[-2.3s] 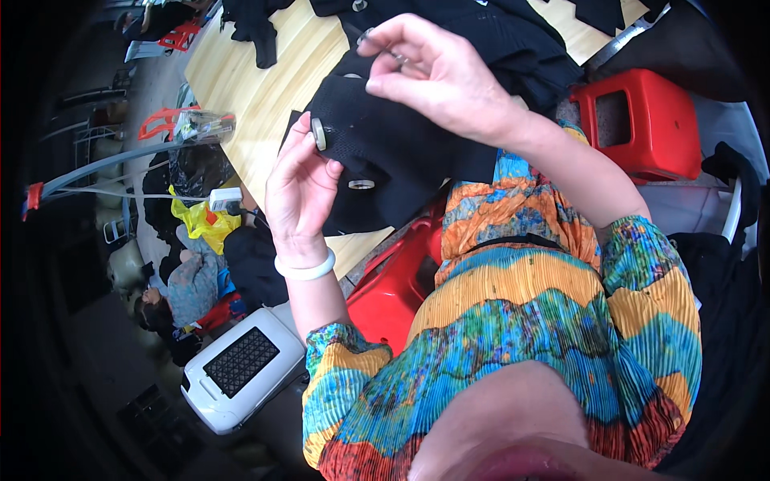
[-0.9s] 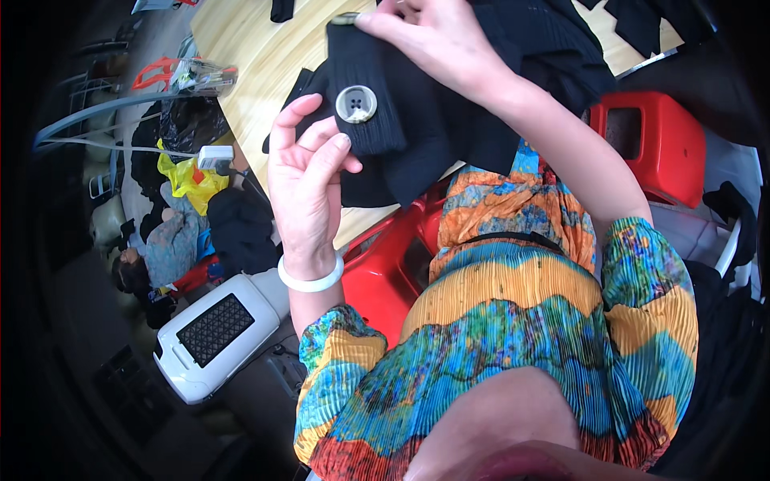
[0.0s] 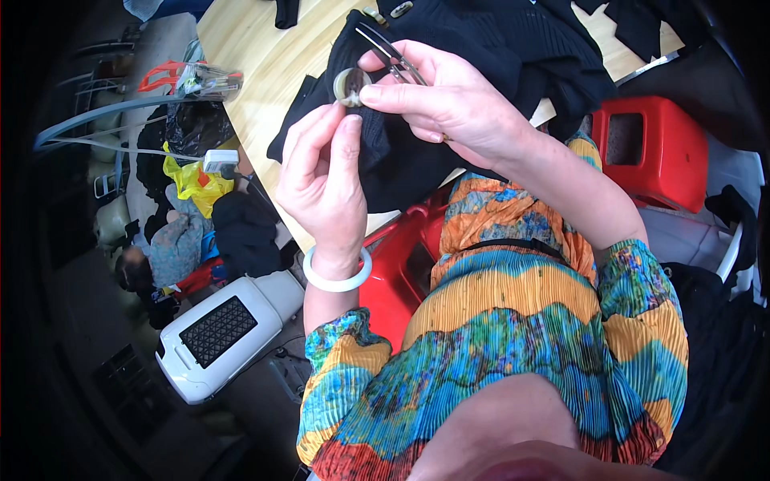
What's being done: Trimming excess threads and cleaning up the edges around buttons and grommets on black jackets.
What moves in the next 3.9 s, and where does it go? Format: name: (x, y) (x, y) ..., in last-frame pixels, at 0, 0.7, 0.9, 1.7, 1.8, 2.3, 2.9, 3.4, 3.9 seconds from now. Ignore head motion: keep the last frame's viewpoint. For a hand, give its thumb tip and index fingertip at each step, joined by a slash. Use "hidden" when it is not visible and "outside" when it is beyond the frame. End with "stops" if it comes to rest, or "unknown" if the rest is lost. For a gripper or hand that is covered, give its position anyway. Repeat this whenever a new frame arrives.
metal thread snips: (395, 58) (413, 100) (392, 107) (491, 26) (488, 13) (394, 87) (531, 76) (502, 57) (476, 23)
black buttoned jacket: (385, 138) (389, 129) (398, 121) (387, 118) (388, 117) (393, 133) (414, 114) (421, 125) (429, 126)
left hand: (351, 123)/(336, 104) (323, 102)/(342, 102) (344, 95)/(358, 94) (473, 169)/(469, 168) (460, 168)/(457, 168) (334, 111)/(326, 108) (389, 44)/(363, 53) (353, 66)/(349, 62) (382, 36)/(376, 11)
right hand: (370, 94)/(365, 72) (414, 116)/(415, 104) (417, 124)/(405, 125) (487, 47)/(476, 35) (475, 40)/(478, 19) (400, 105)/(398, 59) (503, 90)/(510, 47) (484, 82)/(463, 47) (466, 44)/(468, 36)

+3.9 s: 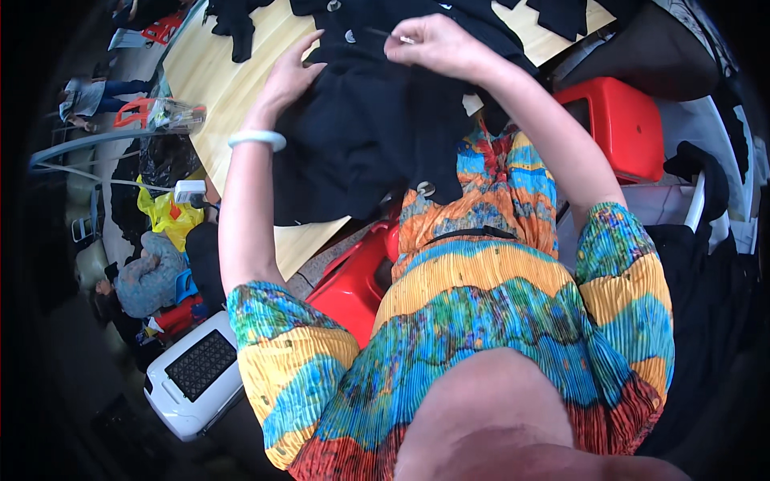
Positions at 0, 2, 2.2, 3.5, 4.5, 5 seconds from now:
metal thread snips: (395, 37) hidden hidden outside outside (252, 37)
black buttoned jacket: (367, 138) (597, 39) outside outside stops
black buttoned jacket: (237, 18) (237, 18) (237, 18) outside outside (227, 11)
left hand: (319, 64)/(314, 41) (447, 49)/(514, 64) outside outside (157, 42)/(138, 29) (348, 109)/(335, 91)

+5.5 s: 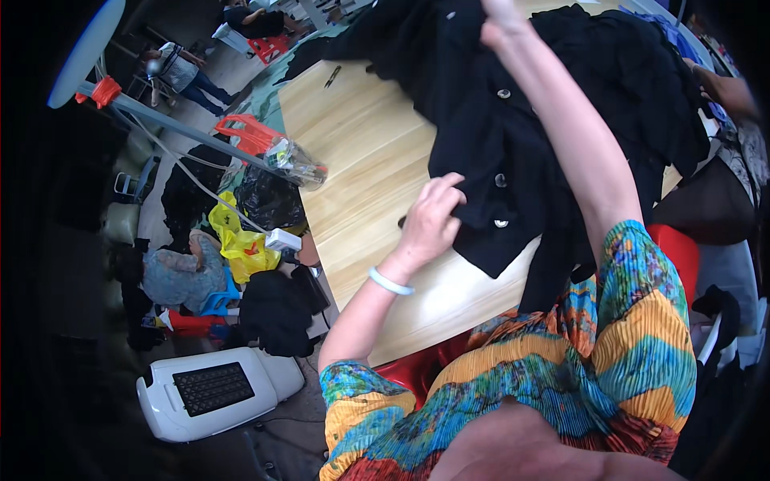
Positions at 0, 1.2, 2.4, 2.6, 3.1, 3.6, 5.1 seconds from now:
metal thread snips: hidden (473, 185) hidden hidden hidden (441, 281) (492, 229)
black buttoned jacket: (439, 84) (442, 282) (418, 309) (399, 363) (439, 303) (521, 268) (498, 301)
left hand: (454, 218)/(458, 203) (354, 305)/(353, 282) (385, 171)/(385, 163) (402, 156)/(416, 145) (279, 33)/(299, 15) (310, 133)/(325, 111) (395, 258)/(416, 247)
right hand: outside (465, 195)/(462, 198) (452, 158)/(442, 143) (437, 152)/(415, 129) (494, 116)/(500, 109) (450, 276)/(448, 268) (473, 247)/(471, 237)

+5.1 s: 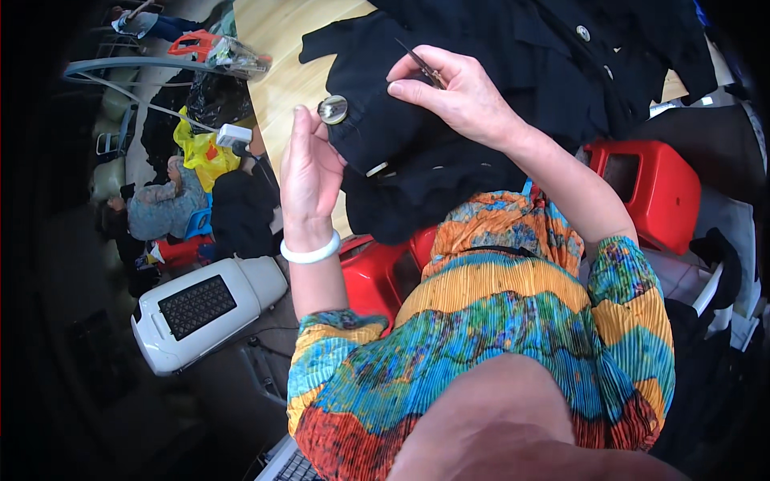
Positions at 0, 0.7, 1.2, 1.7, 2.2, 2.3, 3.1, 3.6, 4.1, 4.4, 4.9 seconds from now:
metal thread snips: (423, 67) (421, 112) (471, 67) (439, 148) (421, 148) (419, 148) (399, 73) (418, 29) (447, 61) (421, 94) (415, 114)
black buttoned jacket: (403, 132) (412, 126) (420, 122) (422, 107) (415, 113) (415, 113) (404, 142) (416, 144) (420, 137) (422, 144) (426, 143)
left hand: (303, 107)/(331, 94) (372, 111)/(389, 105) (356, 140)/(368, 110) (364, 168)/(363, 130) (365, 166)/(356, 129) (366, 164)/(357, 128) (291, 65)/(338, 50) (360, 131)/(368, 97) (356, 113)/(361, 83) (362, 100)/(372, 83) (377, 113)/(393, 104)
right hand: (396, 87)/(399, 80) (420, 111)/(418, 97) (459, 85)/(465, 64) (436, 165)/(444, 147) (420, 166)/(433, 145) (418, 165)/(432, 145) (381, 91)/(375, 59) (399, 41)/(396, 29) (421, 63)/(419, 35) (407, 108)/(400, 69) (425, 109)/(409, 90)

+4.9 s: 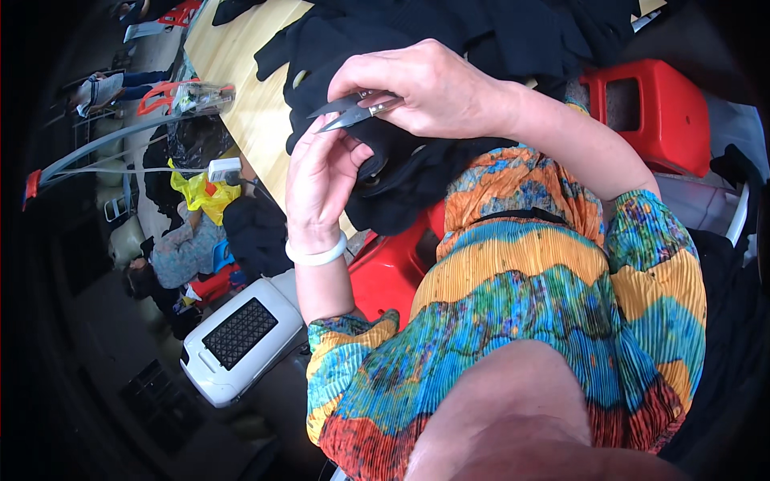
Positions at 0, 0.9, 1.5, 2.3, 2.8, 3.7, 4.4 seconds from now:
metal thread snips: (359, 108) (379, 134) (366, 128) (328, 34) (316, 38) (397, 112) (414, 119)
black buttoned jacket: (385, 132) (354, 98) (356, 97) (385, 125) (385, 114) (385, 99) (366, 95)
left hand: (326, 117)/(340, 102) (278, 163)/(292, 128) (301, 158)/(307, 123) (292, 101)/(315, 82) (353, 127)/(360, 85) (352, 117)/(364, 102) (331, 150)/(338, 114)
right hand: (369, 98)/(340, 87) (383, 155)/(380, 129) (367, 141)/(369, 119) (315, 67)/(315, 32) (303, 62)/(301, 32) (402, 109)/(402, 94) (413, 139)/(414, 121)

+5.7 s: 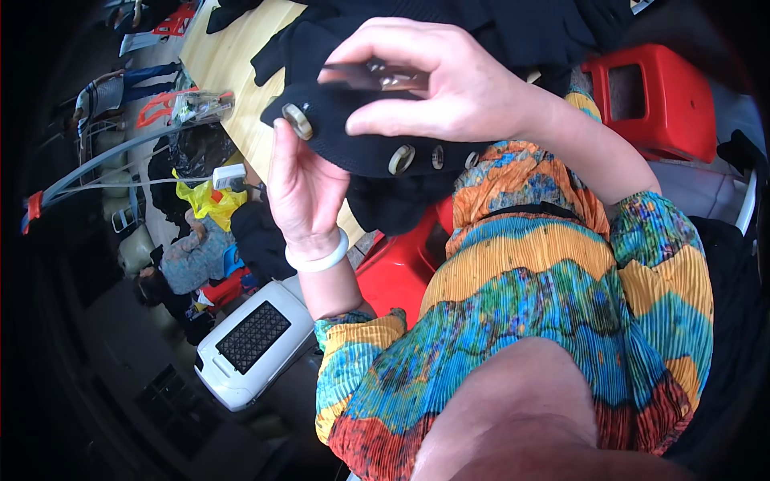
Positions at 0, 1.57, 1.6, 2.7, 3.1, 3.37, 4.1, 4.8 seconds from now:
metal thread snips: (383, 77) (363, 98) (366, 97) (413, 129) (397, 145) (423, 38) (424, 142) (412, 141)
black buttoned jacket: (373, 138) (378, 139) (383, 138) (368, 94) (374, 97) (382, 110) (374, 104) (375, 103)
left hand: (266, 130)/(297, 88) (304, 115)/(321, 90) (311, 112)/(326, 90) (303, 161)/(324, 113) (348, 138)/(366, 119) (319, 154)/(345, 113) (341, 175)/(330, 123) (352, 175)/(339, 127)
right hand: (365, 115)/(344, 77) (368, 112)/(339, 84) (371, 108)/(345, 84) (405, 155)/(399, 109) (409, 129)/(402, 116) (414, 53)/(401, 28) (427, 164)/(430, 131) (417, 164)/(424, 136)

